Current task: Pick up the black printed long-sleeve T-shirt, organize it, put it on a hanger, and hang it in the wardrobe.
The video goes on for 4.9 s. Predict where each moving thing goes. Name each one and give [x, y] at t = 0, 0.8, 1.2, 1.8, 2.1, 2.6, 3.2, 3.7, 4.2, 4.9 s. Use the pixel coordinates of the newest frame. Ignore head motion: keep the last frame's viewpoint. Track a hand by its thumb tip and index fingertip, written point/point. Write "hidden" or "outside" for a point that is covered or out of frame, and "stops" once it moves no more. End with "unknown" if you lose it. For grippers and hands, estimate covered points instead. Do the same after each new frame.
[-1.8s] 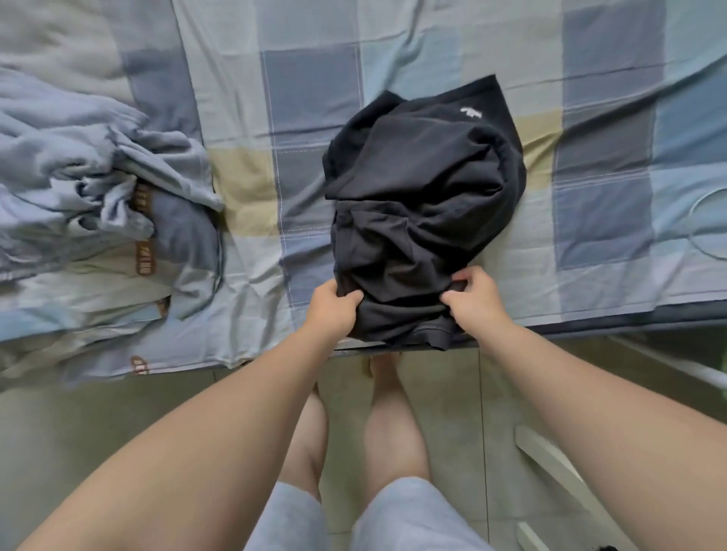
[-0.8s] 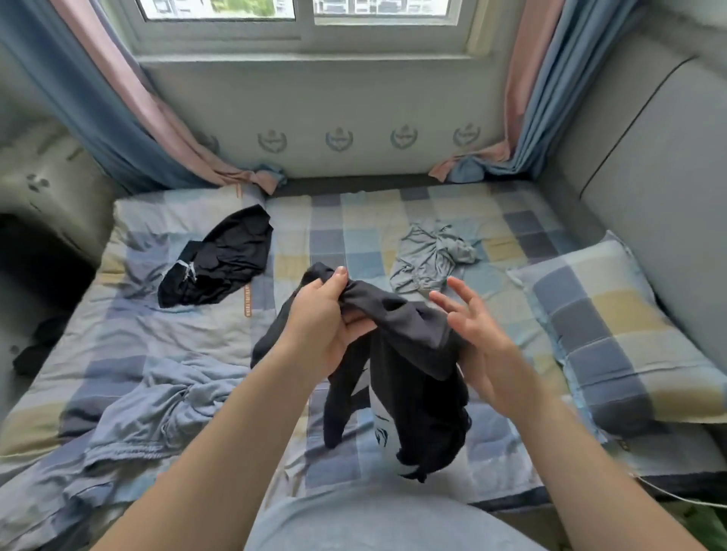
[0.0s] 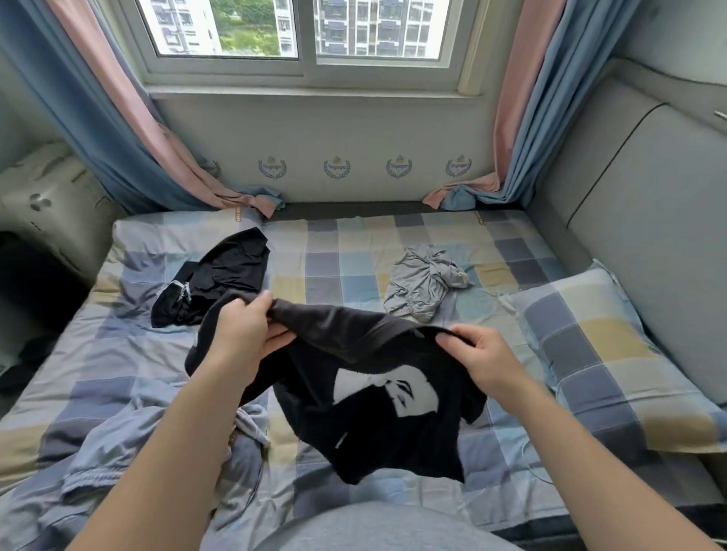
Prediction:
black printed long-sleeve T-shirt: [363, 386] [428, 425] [370, 430] outside outside hidden hidden hidden hidden hidden
left hand: [269, 294]/[276, 301] [331, 353]/[356, 349] [326, 352]/[344, 363] [380, 508]/[356, 527] outside unknown
right hand: [435, 339]/[433, 351] [498, 329]/[471, 318] [510, 394]/[498, 395] outside outside unknown

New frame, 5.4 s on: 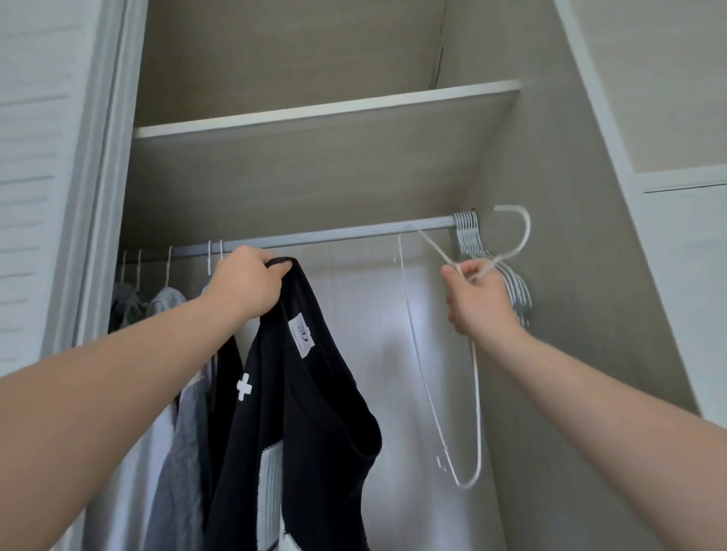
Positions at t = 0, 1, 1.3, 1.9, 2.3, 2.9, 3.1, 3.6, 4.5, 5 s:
white wire hanger: [445, 329] [651, 28] hidden hidden hidden hidden hidden hidden hidden hidden
right hand: [449, 266]/[458, 276] outside unknown

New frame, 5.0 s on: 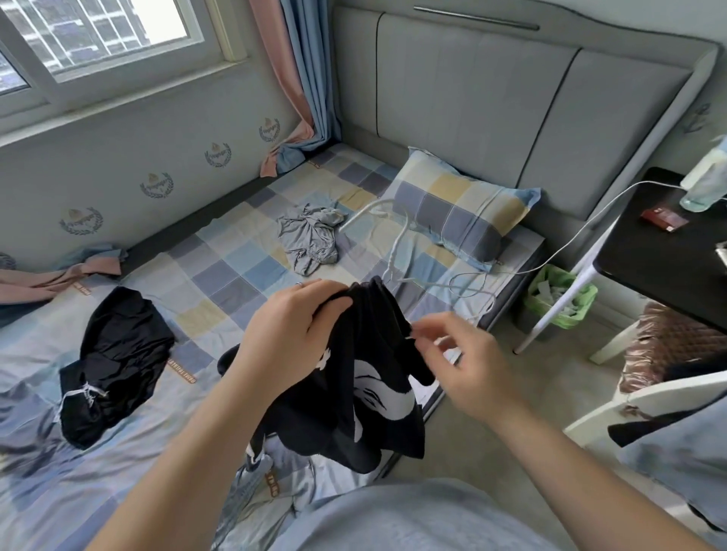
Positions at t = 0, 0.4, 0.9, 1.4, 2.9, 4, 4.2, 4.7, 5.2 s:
black printed long-sleeve T-shirt: [352, 386] [345, 364] [334, 385] [330, 374] [390, 378] [395, 404] [384, 393] [368, 376] [368, 378]
white wire hanger: [398, 290] [376, 263] [358, 300] [340, 292] [446, 291] [408, 320] [404, 318] [374, 276] [373, 289]
left hand: [341, 296]/[349, 295] [321, 276]/[333, 279] [305, 303]/[313, 318] [288, 307]/[297, 320] [293, 316]/[301, 300] [309, 310]/[329, 307] [298, 312]/[315, 303] [273, 286]/[283, 279] [284, 299]/[287, 302]
right hand: [419, 339]/[412, 327] [387, 330]/[390, 343] [439, 348]/[434, 355] [464, 305]/[459, 315] [440, 264]/[435, 288] [400, 322]/[402, 326] [431, 355]/[424, 339] [479, 335]/[461, 339] [448, 321]/[447, 333]

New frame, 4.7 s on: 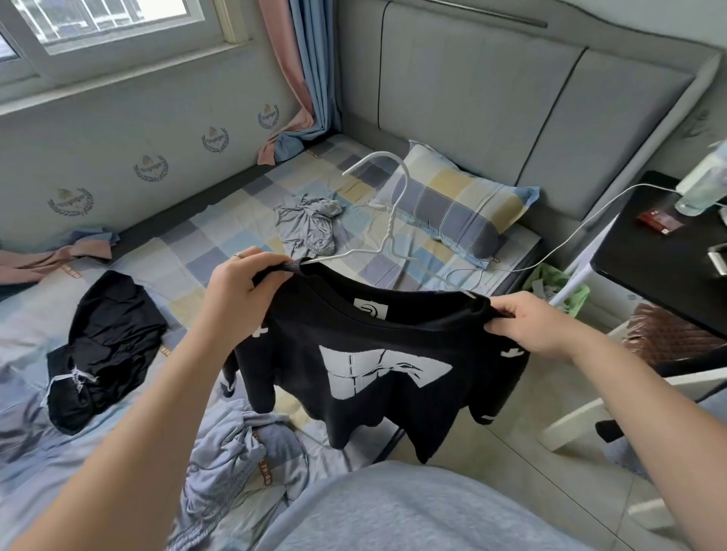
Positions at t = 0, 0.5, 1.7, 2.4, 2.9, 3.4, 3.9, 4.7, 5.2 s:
black printed long-sleeve T-shirt: [375, 364] [377, 365] [378, 356] [380, 339] [511, 396] outside hidden hidden hidden
white wire hanger: [384, 264] [382, 277] [377, 261] [413, 245] [655, 319] outside hidden hidden hidden
left hand: [282, 270]/[291, 263] [292, 284]/[296, 287] [280, 288]/[277, 287] [306, 269]/[302, 266] [470, 277]/[499, 268] outside outside unknown
right hand: [485, 326]/[467, 330] [459, 310]/[456, 323] [498, 267]/[493, 274] [497, 296]/[509, 255] [689, 400]/[673, 403] outside unknown

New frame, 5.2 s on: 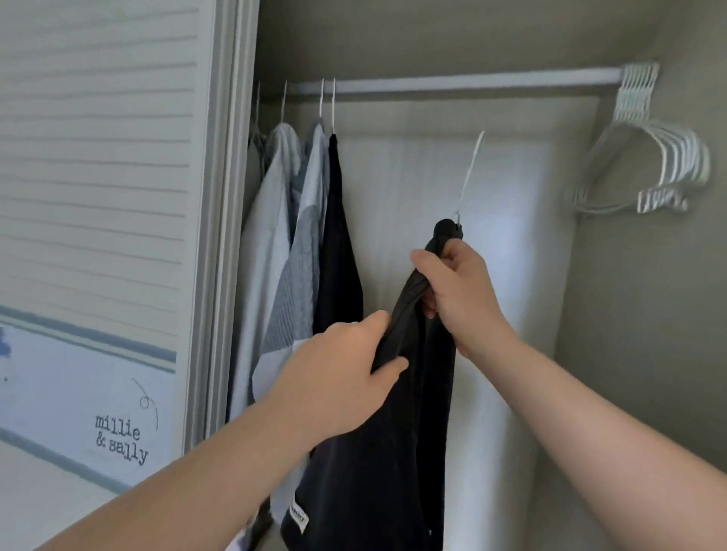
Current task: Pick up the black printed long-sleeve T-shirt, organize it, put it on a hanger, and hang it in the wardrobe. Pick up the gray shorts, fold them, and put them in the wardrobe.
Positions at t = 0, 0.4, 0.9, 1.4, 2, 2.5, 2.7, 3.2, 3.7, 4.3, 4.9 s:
black printed long-sleeve T-shirt: [386, 437] [402, 255] [420, 241] [416, 242] [334, 235] [340, 238] [340, 238] hidden hidden hidden hidden
white wire hanger: [458, 218] [457, 88] [458, 119] [439, 134] [352, 125] [356, 133] [356, 133] hidden hidden hidden hidden
left hand: [408, 358]/[388, 358] [418, 194]/[401, 190] [418, 196]/[414, 189] [369, 229]/[375, 221] [303, 216]/[315, 209] [261, 226]/[252, 224] [184, 288]/[173, 264] unknown
right hand: [414, 251]/[433, 267] [424, 119]/[448, 125] [436, 140]/[443, 145] [390, 176]/[404, 165] [350, 168]/[335, 162] [272, 198]/[288, 156] [229, 243]/[231, 193] unknown

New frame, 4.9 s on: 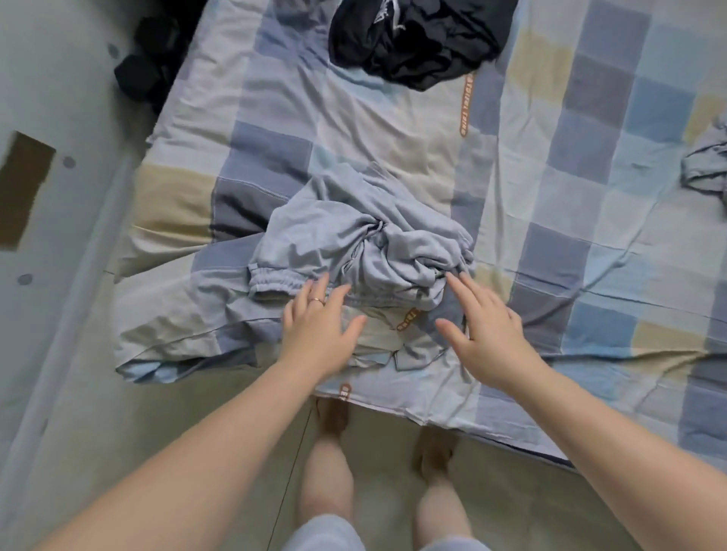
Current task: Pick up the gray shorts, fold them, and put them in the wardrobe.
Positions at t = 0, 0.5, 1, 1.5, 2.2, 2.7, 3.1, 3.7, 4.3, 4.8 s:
gray shorts with elastic waistband: [363, 241] [373, 253] [364, 280] [456, 371] outside hidden outside outside outside outside
left hand: [362, 312]/[347, 283] [362, 191]/[348, 166] [354, 263]/[357, 251] [500, 416]/[496, 421] unknown
right hand: [437, 315]/[446, 270] [383, 197]/[397, 176] [393, 233]/[398, 233] [628, 382]/[639, 372] unknown

